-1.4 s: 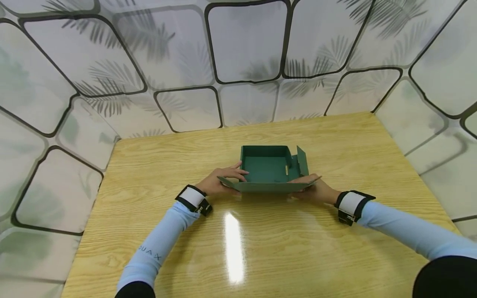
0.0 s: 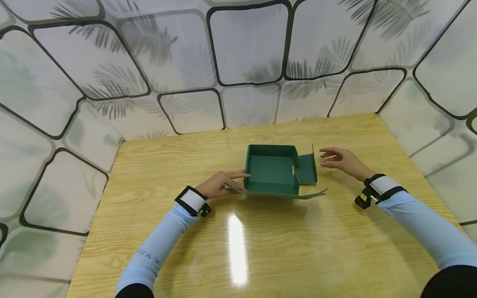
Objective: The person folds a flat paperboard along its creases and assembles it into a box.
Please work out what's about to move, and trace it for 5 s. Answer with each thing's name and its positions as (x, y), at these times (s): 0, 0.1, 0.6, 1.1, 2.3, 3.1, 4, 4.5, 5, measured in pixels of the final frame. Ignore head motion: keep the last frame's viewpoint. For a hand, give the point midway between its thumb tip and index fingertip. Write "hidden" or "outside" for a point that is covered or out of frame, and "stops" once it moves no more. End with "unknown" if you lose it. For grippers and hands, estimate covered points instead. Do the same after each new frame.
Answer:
green paperboard box: (274, 174) (274, 173) (270, 174) (269, 176) (268, 184) (270, 184) (268, 185) (268, 191) (270, 196)
left hand: (242, 192) (243, 192) (244, 186) (243, 186) (241, 191) (242, 190) (241, 192) (241, 190) (248, 167)

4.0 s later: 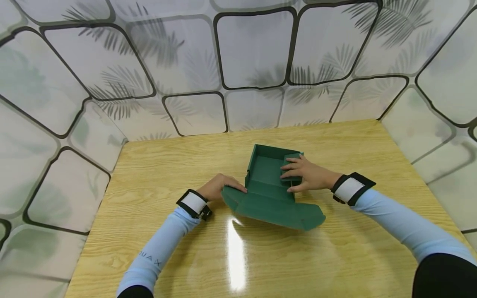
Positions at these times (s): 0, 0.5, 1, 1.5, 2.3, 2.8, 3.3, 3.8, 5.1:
green paperboard box: (271, 188) (270, 194) (272, 199) (273, 200) (261, 190) (249, 172) (261, 167) (267, 180) (268, 186)
left hand: (243, 195) (243, 193) (251, 170) (256, 165) (268, 172) (278, 194) (261, 192) (247, 198) (243, 202)
right hand: (285, 185) (286, 176) (286, 173) (285, 171) (284, 167) (290, 185) (286, 194) (288, 180) (245, 177)

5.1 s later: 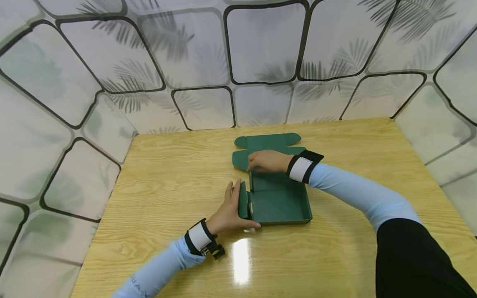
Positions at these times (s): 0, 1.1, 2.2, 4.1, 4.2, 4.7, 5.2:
green paperboard box: (274, 182) (282, 183) (284, 182) (277, 178) stops
left hand: (249, 198) (267, 206) (273, 217) (263, 206) (265, 203) (260, 207) (261, 206)
right hand: (252, 173) (254, 178) (258, 175) (306, 189) (307, 198) (313, 197) (300, 176)

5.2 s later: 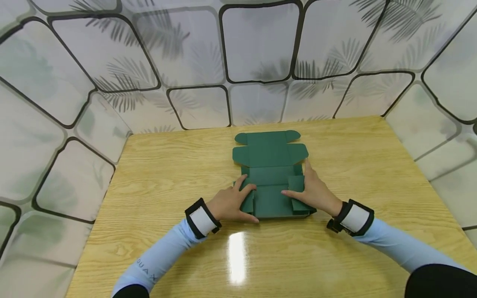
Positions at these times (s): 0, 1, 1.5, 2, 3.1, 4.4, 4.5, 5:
green paperboard box: (271, 174) (268, 174) (267, 174) (269, 173) (267, 174) (271, 176) (271, 175) (262, 190)
left hand: (258, 203) (247, 197) (246, 198) (248, 196) (250, 200) (249, 196) (249, 197) (257, 220)
right hand: (295, 174) (311, 177) (312, 181) (303, 174) (291, 201) (296, 221) (296, 220) (311, 201)

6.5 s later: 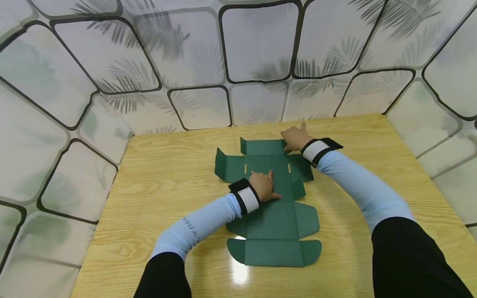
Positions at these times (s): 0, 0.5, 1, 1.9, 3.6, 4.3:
green paperboard box: (271, 200) (271, 199) (270, 201) (270, 190) (273, 187) (267, 185)
right hand: (280, 142) (264, 143) (263, 146) (268, 138) (264, 160) (261, 155)

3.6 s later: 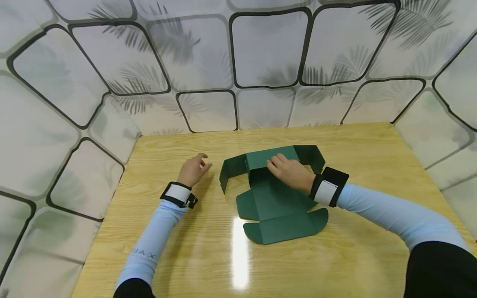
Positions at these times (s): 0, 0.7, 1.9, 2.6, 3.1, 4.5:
green paperboard box: (277, 192) (272, 189) (266, 188) stops
right hand: (269, 164) (267, 160) (266, 160) (284, 146) (284, 146) (303, 145)

